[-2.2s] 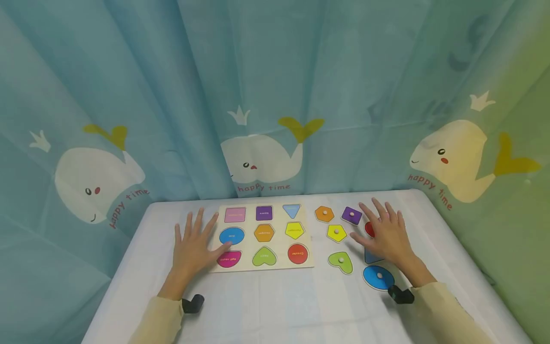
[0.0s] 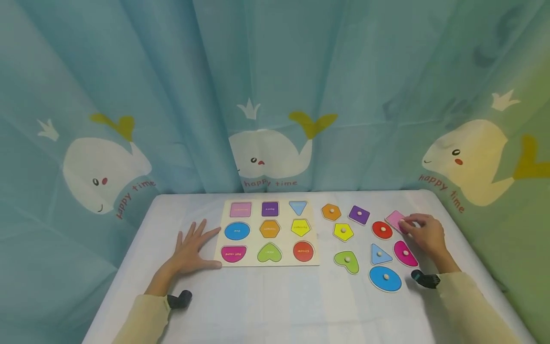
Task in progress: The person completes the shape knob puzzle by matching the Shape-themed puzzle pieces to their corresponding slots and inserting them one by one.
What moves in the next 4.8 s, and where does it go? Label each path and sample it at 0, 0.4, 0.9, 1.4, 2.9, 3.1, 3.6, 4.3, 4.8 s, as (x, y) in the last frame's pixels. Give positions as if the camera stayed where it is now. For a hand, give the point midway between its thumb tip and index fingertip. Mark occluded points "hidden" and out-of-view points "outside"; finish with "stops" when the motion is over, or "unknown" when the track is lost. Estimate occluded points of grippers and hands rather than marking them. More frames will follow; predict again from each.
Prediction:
pink rectangle puzzle piece: (399, 222) (392, 210) (360, 200) (323, 198) (242, 207) stops
right hand: (403, 222) (396, 211) (363, 200) (324, 198) (242, 207) (241, 209) (240, 211) (238, 211) (248, 206)

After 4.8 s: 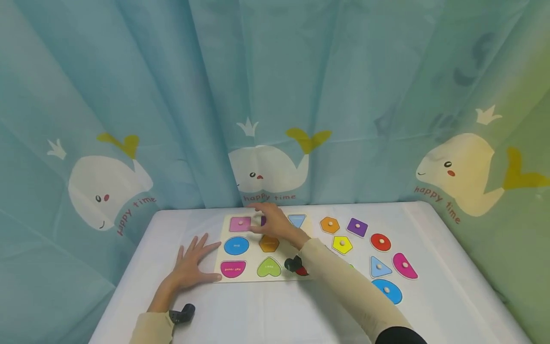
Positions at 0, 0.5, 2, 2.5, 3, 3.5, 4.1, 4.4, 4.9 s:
purple square puzzle piece: (357, 227) (357, 227) (357, 227) (358, 226) (358, 227) (357, 226) (356, 221) (349, 215) (334, 211)
right hand: (248, 219) (270, 215) (362, 214) (361, 223) (359, 226) (359, 225) (358, 220) (350, 215) (334, 211)

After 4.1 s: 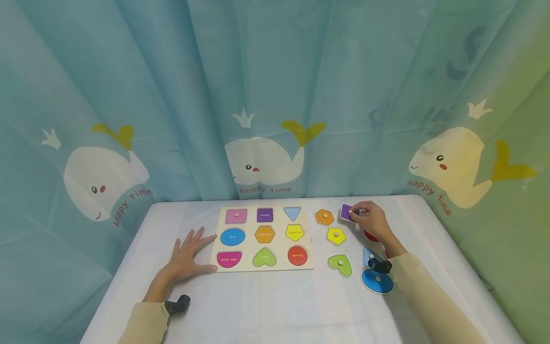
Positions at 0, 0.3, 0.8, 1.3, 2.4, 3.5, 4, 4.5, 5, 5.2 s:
purple square puzzle piece: (350, 213) (343, 207) (328, 203) (301, 204) (264, 214) stops
right hand: (351, 213) (344, 208) (329, 204) (301, 204) (265, 214) (264, 215) (267, 212) (284, 210) (305, 212) (315, 213)

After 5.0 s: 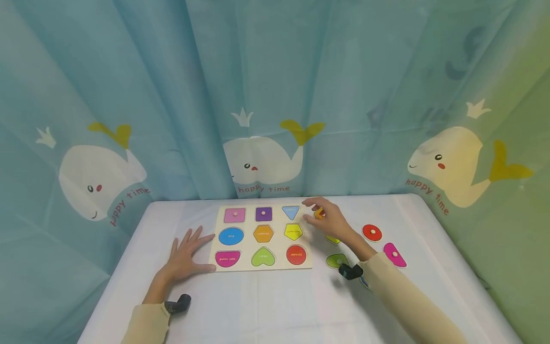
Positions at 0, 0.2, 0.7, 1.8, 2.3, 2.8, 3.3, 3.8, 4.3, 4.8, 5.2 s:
light blue triangle puzzle piece: (369, 257) (369, 257) (369, 257) (369, 256) (369, 255) (370, 255) (368, 245) (349, 225) (327, 214) (309, 208) (298, 208)
right hand: (304, 211) (314, 212) (344, 226) (371, 253) (370, 256) (370, 256) (369, 244) (351, 224) (328, 213) (309, 207) (299, 208)

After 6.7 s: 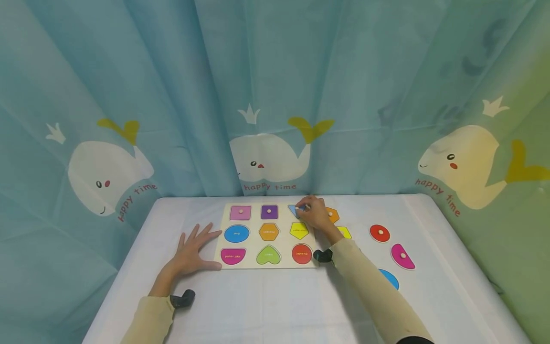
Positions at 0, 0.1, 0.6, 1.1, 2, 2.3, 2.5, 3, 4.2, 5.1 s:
right hand: (297, 209) (297, 210) (296, 210) (300, 207) (333, 222) (350, 233) (359, 242) (378, 265) (382, 281) (383, 281)

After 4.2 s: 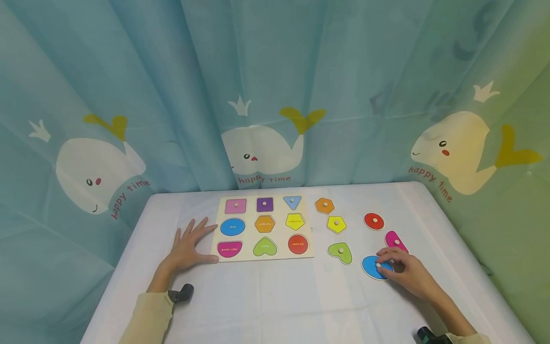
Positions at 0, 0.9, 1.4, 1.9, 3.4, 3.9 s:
blue oval puzzle piece: (377, 268) (377, 268) (377, 268) (372, 247) (304, 208) (271, 212)
right hand: (377, 269) (378, 269) (377, 269) (373, 249) (304, 207) (271, 212)

